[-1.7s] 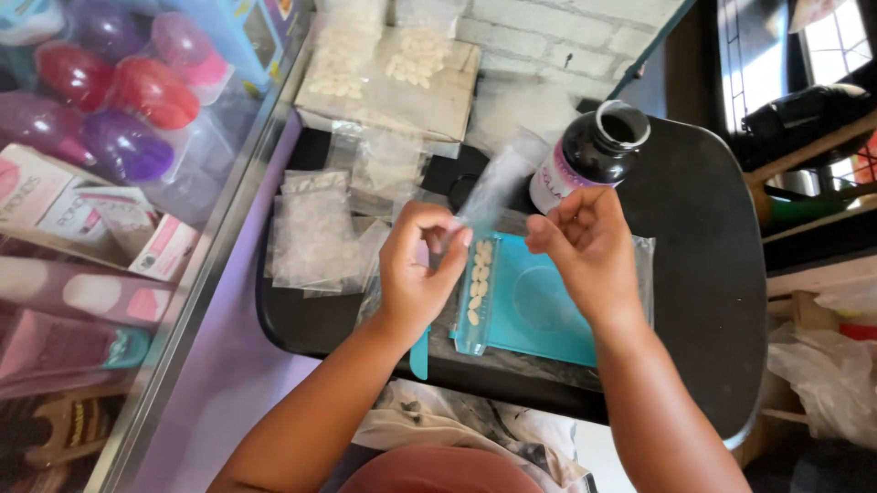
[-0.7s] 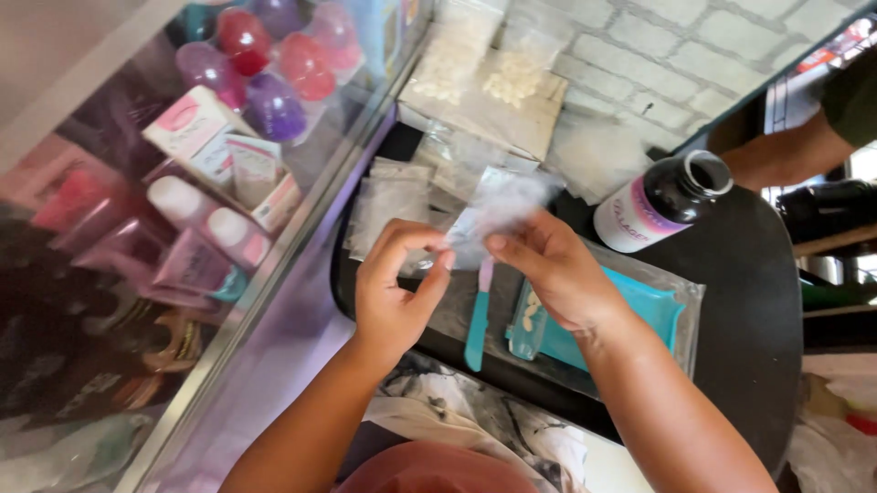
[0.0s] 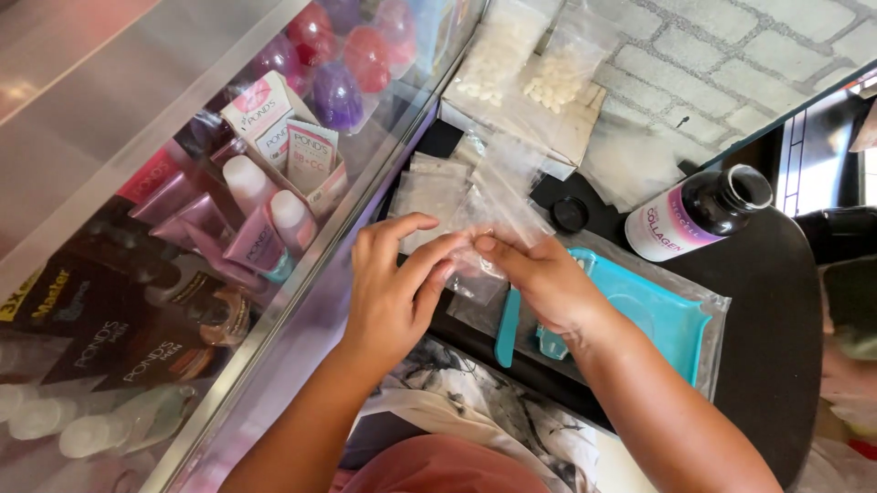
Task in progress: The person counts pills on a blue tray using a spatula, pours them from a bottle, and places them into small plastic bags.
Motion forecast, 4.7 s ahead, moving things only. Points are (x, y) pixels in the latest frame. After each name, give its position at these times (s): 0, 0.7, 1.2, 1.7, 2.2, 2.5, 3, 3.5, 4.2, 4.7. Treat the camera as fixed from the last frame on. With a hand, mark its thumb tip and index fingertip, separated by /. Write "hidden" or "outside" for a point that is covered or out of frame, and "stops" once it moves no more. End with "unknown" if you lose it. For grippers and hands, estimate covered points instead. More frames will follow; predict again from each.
small clear plastic bag: (496, 230) (581, 257) (698, 337) (692, 352) (694, 321) (697, 329) (684, 325) (697, 313) (721, 328) (674, 326)
left hand: (448, 265)/(459, 234) (521, 299)/(529, 300) (642, 303)/(648, 300) (697, 294)/(688, 294) (696, 229)/(735, 240) (682, 307)/(734, 220) (684, 287)/(727, 225) (727, 287)/(745, 241) (738, 354)/(765, 300) (693, 347)/(682, 276)
right hand: (484, 245)/(464, 238) (558, 281)/(536, 262) (680, 344)/(658, 303) (780, 361)/(781, 344) (689, 323)/(711, 300) (685, 332)/(714, 305) (694, 322)/(714, 318) (688, 336)/(702, 330) (733, 361)/(738, 351) (712, 322)/(714, 318)

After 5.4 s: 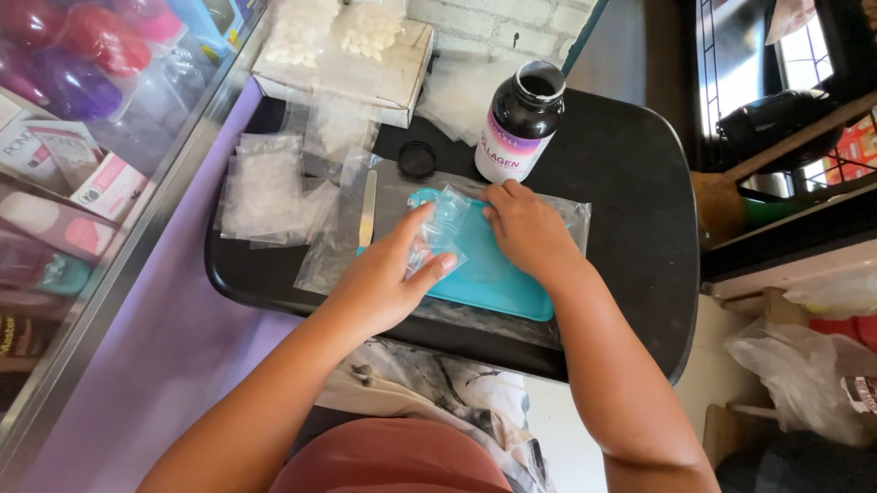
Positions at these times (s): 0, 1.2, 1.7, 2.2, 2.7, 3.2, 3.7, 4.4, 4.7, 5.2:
small clear plastic bag: (438, 236) (391, 285) (392, 299) (394, 300) (390, 300) (383, 250) (405, 213) (503, 159) (498, 171) (494, 166)
blue pill counting tray: (482, 256) (494, 235) (493, 235) (492, 233) (503, 220) (471, 237) (469, 252) stops
small batch of white pills: hidden (441, 192) (427, 224) (396, 343) (384, 351) (369, 308) (381, 267) (463, 216) stops
left hand: (452, 261)/(428, 203) (397, 295)/(396, 254) (403, 294)/(415, 262) (404, 294)/(418, 259) (391, 314)/(415, 271) (373, 269)/(418, 231) (396, 226)/(441, 199) (475, 165)/(529, 146) (476, 162)/(500, 134) (469, 149)/(472, 142)
right hand: (487, 211)/(487, 201) (526, 183)/(523, 179) (540, 179)/(532, 174) (542, 176)/(536, 171) (526, 181)/(524, 176) (481, 190)/(479, 184) (474, 189)/(469, 178) (518, 207)/(517, 189) (514, 215)/(516, 207) (512, 207)/(514, 200)

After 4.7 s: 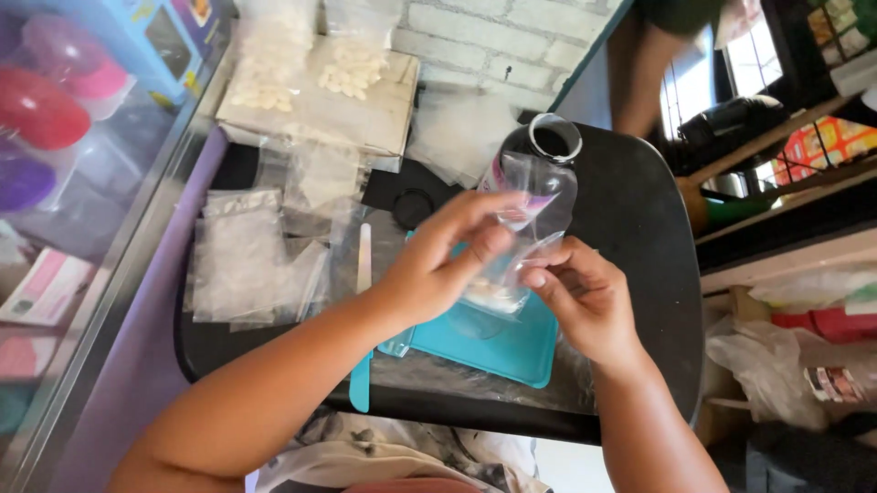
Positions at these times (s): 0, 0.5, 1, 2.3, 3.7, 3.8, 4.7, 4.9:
small clear plastic bag: (518, 236) (505, 226) (508, 245) (498, 260) (366, 73) (369, 73) (358, 61) (359, 53)
left hand: (503, 240)/(521, 199) (488, 219)/(491, 211) (505, 253)/(501, 227) (497, 245)/(499, 247) (362, 130)/(332, 100) (364, 132)/(333, 101) (369, 133)/(333, 98) (379, 123)/(352, 82)
right hand: (533, 276)/(534, 268) (528, 263)/(528, 256) (536, 256)/(532, 248) (532, 248)/(523, 242) (368, 29)/(374, 21) (369, 30)/(372, 24) (360, 22)/outside (361, 39)/outside

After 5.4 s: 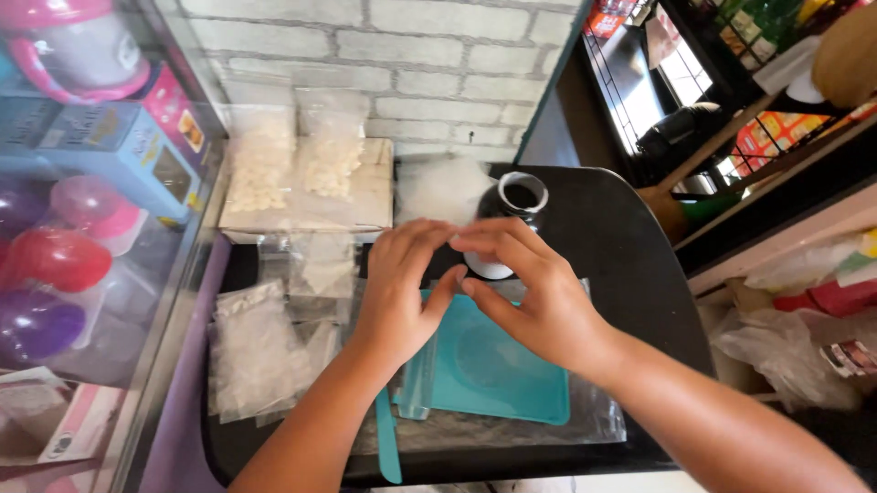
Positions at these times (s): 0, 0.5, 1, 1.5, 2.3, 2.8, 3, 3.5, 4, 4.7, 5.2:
dark collagen bottle: (507, 219) (507, 219) (511, 227) (522, 255) (521, 256) (522, 241) (518, 243) stops
left hand: (460, 271)/(452, 230) (513, 299)/(512, 250) (516, 297)/(491, 216) (489, 296)/(496, 243) (500, 283)/(494, 249) (501, 284)/(485, 237) (501, 286)/(485, 240) (507, 305)/(478, 236) (510, 314)/(477, 237) stops
right hand: (470, 288)/(458, 244) (551, 263)/(569, 246) (517, 265)/(564, 196) (516, 298)/(558, 227) (540, 298)/(518, 262) (548, 283)/(518, 260) (548, 285)/(516, 261) (546, 295)/(522, 261) (549, 293)/(513, 268) stops

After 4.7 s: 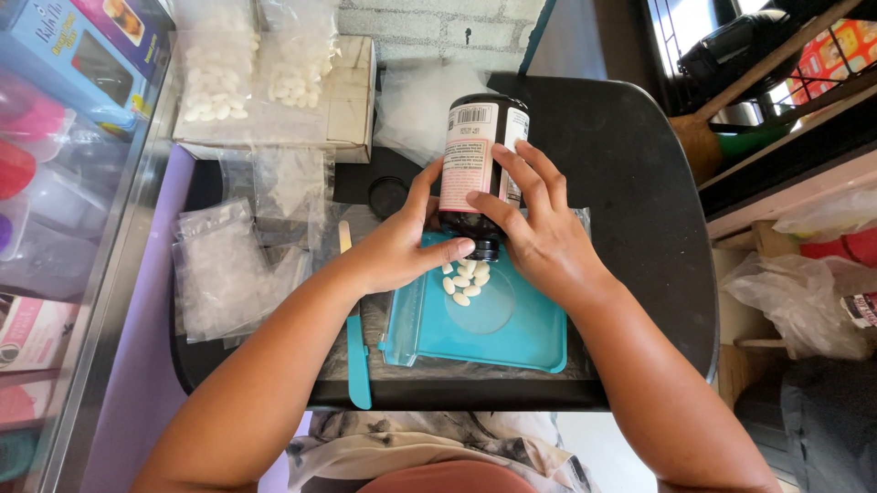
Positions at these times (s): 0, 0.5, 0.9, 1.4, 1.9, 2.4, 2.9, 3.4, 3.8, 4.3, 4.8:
dark collagen bottle: (484, 173) (482, 170) (481, 171) (480, 172) (512, 178) (510, 154) (501, 144) stops
pile of white pills: (466, 279) (466, 277) (466, 279) (483, 274) stops
left hand: (468, 249)/(441, 160) (469, 248)/(441, 156) (468, 251)/(439, 155) (464, 240)/(446, 161) (456, 226)/(463, 163) (461, 235)/(470, 169) (466, 233)/(477, 158) (478, 246)/(487, 231) (498, 256)/(487, 247) (461, 328)/(440, 307) (443, 331)/(420, 313)
right hand: (517, 224)/(473, 195) (517, 222)/(471, 196) (513, 220)/(468, 200) (506, 226)/(480, 183) (509, 241)/(554, 134) (507, 191)/(551, 122) (489, 184)/(536, 117) (510, 224)/(517, 210) (518, 244)/(519, 232) (576, 332)/(594, 293) (566, 330)/(582, 284)

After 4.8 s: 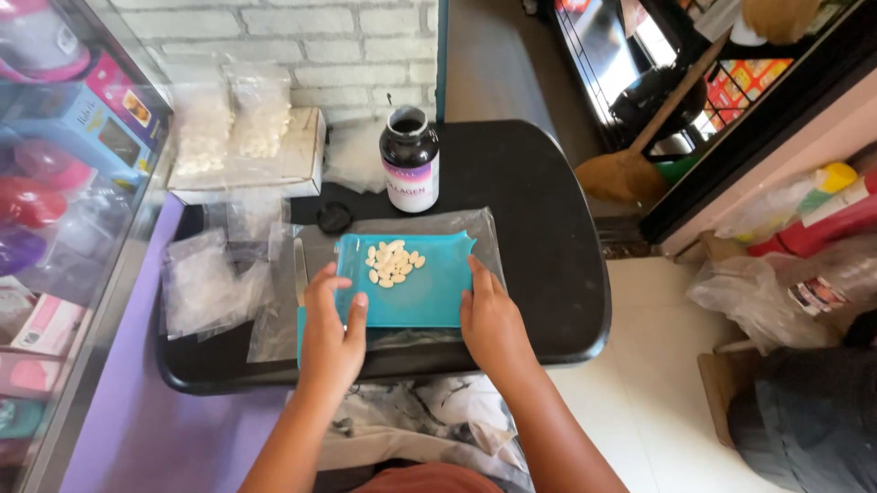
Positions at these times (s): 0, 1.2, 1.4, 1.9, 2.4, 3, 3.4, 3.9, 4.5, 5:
blue pill counting tray: (404, 281) (425, 258) stops
blue-handled metal spatula: (302, 304) (302, 304) (302, 304) (302, 304) (302, 304) (288, 294) (285, 282) (376, 262) (419, 256) (426, 249)
left hand: (363, 298)/(345, 285) (390, 287)/(375, 271) (387, 294)/(370, 274) (337, 302)/(326, 307) (250, 324)/(238, 314) (267, 335)/(263, 317) (270, 328)/(262, 310) (373, 293)/(378, 282) (411, 285)/(421, 277) (364, 244)/(354, 219)
right hand: (466, 294)/(474, 255) (490, 265)/(494, 234) (484, 266)/(498, 230) (422, 283)/(423, 256) (303, 340)/(283, 327) (280, 345)/(276, 312) (290, 342)/(281, 321) (376, 334)/(366, 310) (419, 322)/(428, 285) (442, 300)/(454, 290)

